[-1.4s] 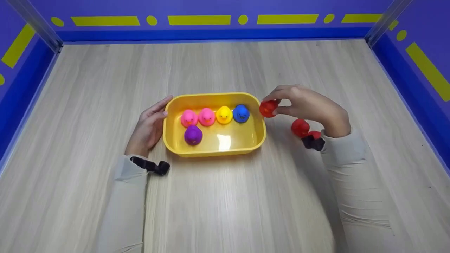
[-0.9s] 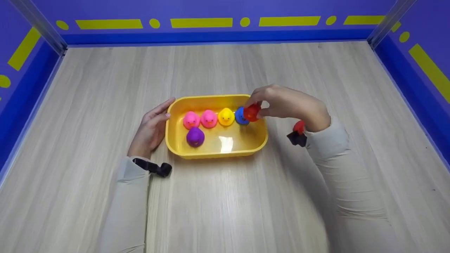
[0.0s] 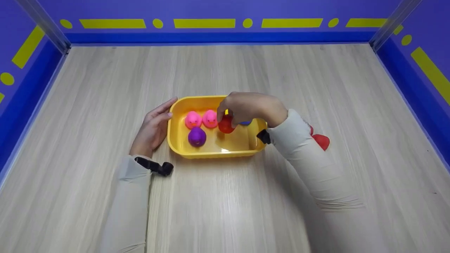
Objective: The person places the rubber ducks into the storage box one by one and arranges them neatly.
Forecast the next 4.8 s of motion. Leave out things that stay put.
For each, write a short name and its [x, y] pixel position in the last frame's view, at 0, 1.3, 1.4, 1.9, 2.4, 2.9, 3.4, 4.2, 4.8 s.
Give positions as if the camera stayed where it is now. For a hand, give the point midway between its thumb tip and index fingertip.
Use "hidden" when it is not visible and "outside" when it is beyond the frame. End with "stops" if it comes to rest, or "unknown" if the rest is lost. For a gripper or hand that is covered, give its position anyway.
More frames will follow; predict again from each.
red rubber duck: [226, 124] [212, 135] stops
right hand: [231, 127] [215, 137] [215, 137] [217, 137] [218, 136] [218, 136] [227, 129] [257, 120] [279, 122]

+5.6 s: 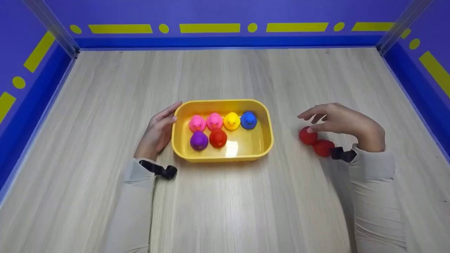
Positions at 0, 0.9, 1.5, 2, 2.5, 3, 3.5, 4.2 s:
red rubber duck: [308, 136] [308, 136] [303, 135] [302, 134] [299, 131] [295, 128] [291, 124] [280, 117]
right hand: [305, 128] [311, 139] [308, 140] [306, 139] [303, 135] [298, 133] [294, 130] [282, 123]

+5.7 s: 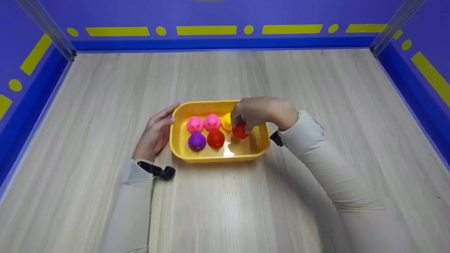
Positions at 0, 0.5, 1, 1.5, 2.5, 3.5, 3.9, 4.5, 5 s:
red rubber duck: [240, 130] [233, 136] stops
right hand: [244, 134] [238, 138] [234, 139] [236, 140] [233, 140] [252, 133] [274, 130] [306, 137] [320, 146]

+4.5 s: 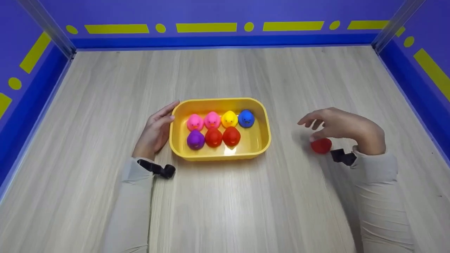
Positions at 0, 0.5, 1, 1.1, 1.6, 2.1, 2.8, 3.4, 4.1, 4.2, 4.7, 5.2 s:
red rubber duck: [321, 145] [320, 145] [318, 145] [317, 145] [309, 142] [300, 137] [295, 133] [290, 124] [279, 115] [278, 113] [269, 112] [260, 117]
right hand: [306, 135] [321, 145] [323, 149] [321, 149] [313, 144] [304, 141] [300, 135] [293, 130] [282, 122] [281, 120] [272, 121] [264, 124]

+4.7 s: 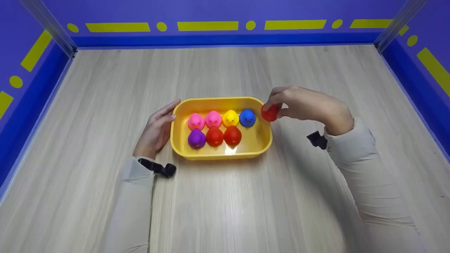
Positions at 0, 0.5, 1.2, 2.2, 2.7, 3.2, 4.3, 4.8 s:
red rubber duck: [271, 112] [262, 116] [256, 125] [251, 132] stops
right hand: [274, 120] [265, 123] [260, 129] [257, 135] [256, 136] stops

